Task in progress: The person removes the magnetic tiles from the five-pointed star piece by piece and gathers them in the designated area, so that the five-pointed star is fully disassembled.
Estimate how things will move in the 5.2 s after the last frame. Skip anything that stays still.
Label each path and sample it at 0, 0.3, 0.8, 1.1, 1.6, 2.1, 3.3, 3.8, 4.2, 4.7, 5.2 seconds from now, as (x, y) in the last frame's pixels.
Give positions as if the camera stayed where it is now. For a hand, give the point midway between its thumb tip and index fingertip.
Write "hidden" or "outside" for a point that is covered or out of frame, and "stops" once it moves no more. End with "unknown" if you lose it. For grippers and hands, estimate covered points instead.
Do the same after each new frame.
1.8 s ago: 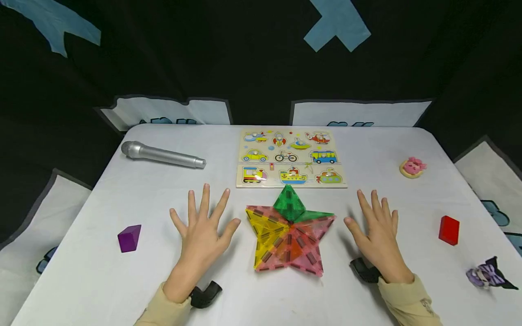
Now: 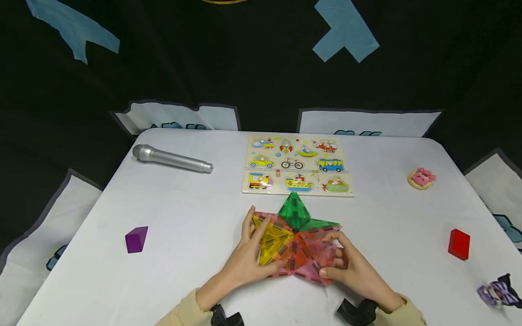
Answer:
pink triangular magnetic tile: (313, 269) (347, 224) (398, 221) (397, 221) (400, 225) stops
pink triangular magnetic tile: (303, 256) (303, 256) (303, 256) (303, 256) (304, 260) (306, 260) (364, 217) stops
orange triangular magnetic tile: (304, 251) (304, 251) (304, 251) (304, 251) (304, 251) (304, 251) (304, 251) (304, 251) (299, 251) (300, 251) (346, 211)
right hand: (314, 252) (342, 229) (390, 218) (395, 222) (302, 264) (302, 263) (357, 218) (348, 222) (289, 247) (290, 247) (342, 211)

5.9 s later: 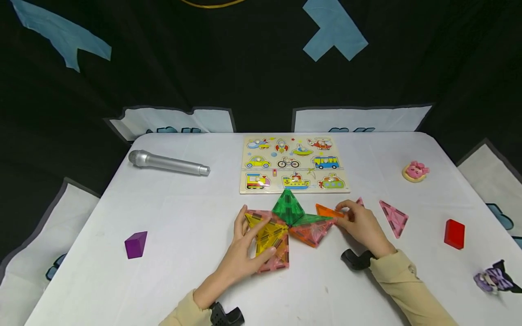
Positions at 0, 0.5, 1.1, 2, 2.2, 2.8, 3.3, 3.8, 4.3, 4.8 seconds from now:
pink triangular magnetic tile: (279, 258) (278, 259) (282, 260) (410, 264) stops
yellow triangular magnetic tile: (267, 244) (267, 244) (267, 244) (267, 244) (267, 244) (266, 253) (267, 260) (345, 252) (362, 263) (370, 253)
left hand: (265, 232) (264, 231) (264, 232) (264, 231) (264, 231) (257, 227) (252, 223) stops
right hand: (329, 211) (276, 248) (282, 248) (405, 245) (382, 236) (262, 245) (263, 252) (341, 247) (354, 254) (270, 252)

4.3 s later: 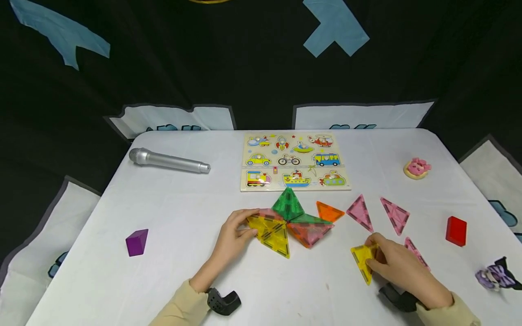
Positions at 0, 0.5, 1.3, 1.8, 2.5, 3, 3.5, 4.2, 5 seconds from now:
yellow triangular magnetic tile: (363, 261) (370, 253) stops
yellow triangular magnetic tile: (277, 240) (276, 240) (323, 263) (331, 283) stops
yellow triangular magnetic tile: (263, 225) (263, 225) (263, 225) (263, 225) (261, 229) (260, 229) (249, 232) (234, 210) (229, 210)
pink triangular magnetic tile: (268, 213) (268, 213) (268, 213) (268, 213) (268, 213) (268, 213) (268, 213) (268, 213) (258, 221)
left hand: (251, 219) (251, 219) (250, 221) (250, 220) (249, 224) (248, 226) (238, 224) (235, 211) (243, 222)
right hand: (355, 252) (271, 250) (317, 270) (311, 254) (273, 225) (271, 221) stops

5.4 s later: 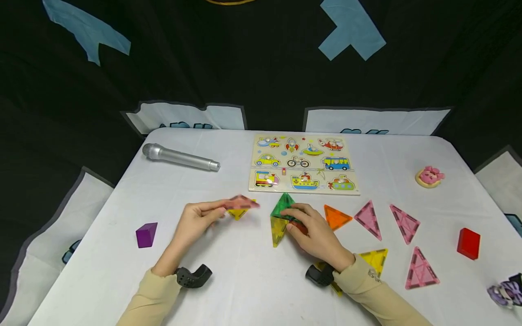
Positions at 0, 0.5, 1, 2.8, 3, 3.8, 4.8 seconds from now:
pink triangular magnetic tile: (241, 203) (204, 198) stops
yellow triangular magnetic tile: (278, 229) (278, 229) (278, 229) (201, 229) stops
left hand: (221, 205) (194, 205) (261, 224) (196, 241) (208, 231) (279, 210) (281, 207)

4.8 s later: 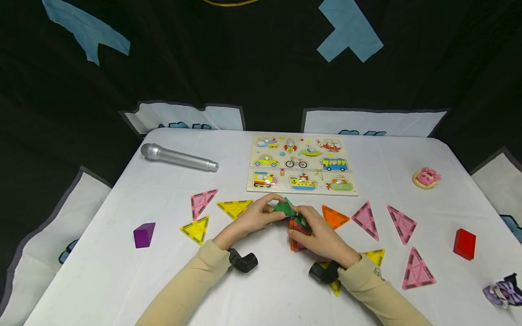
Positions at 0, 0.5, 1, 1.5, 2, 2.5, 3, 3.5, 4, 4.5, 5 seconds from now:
green triangular magnetic tile: (283, 208) (278, 209) (245, 235) (235, 250) stops
purple triangular magnetic tile: hidden hidden (281, 216) (281, 216) (282, 213) (283, 219) (281, 221) (280, 220) (281, 221) (279, 224) (247, 233)
green triangular magnetic tile: (287, 205) (287, 205) (287, 205) (287, 205) (287, 205) (287, 205) (283, 210) (288, 207) (292, 206) (297, 204) (299, 204)
left hand: (279, 207) (268, 206) (238, 236) (228, 237) (277, 215) (274, 212) (272, 213) (270, 213) (271, 214) (271, 214) (235, 221)

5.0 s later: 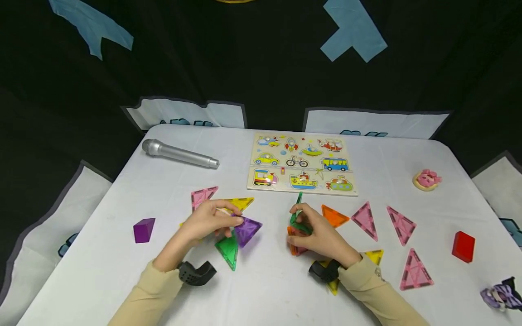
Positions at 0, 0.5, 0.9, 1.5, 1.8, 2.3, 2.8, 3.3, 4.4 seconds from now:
purple triangular magnetic tile: (246, 230) (186, 262) (193, 259) stops
green triangular magnetic tile: (299, 203) (300, 203) (301, 203) (298, 205) (288, 209) (278, 202) (274, 213) stops
orange triangular magnetic tile: (292, 242) (292, 242) (292, 242) (292, 242) (292, 242) (292, 242) (292, 242) (292, 242) (264, 258)
left hand: (235, 219) (181, 245) (200, 230) (292, 200) (282, 203) (261, 198) (256, 210) (285, 230) (260, 242)

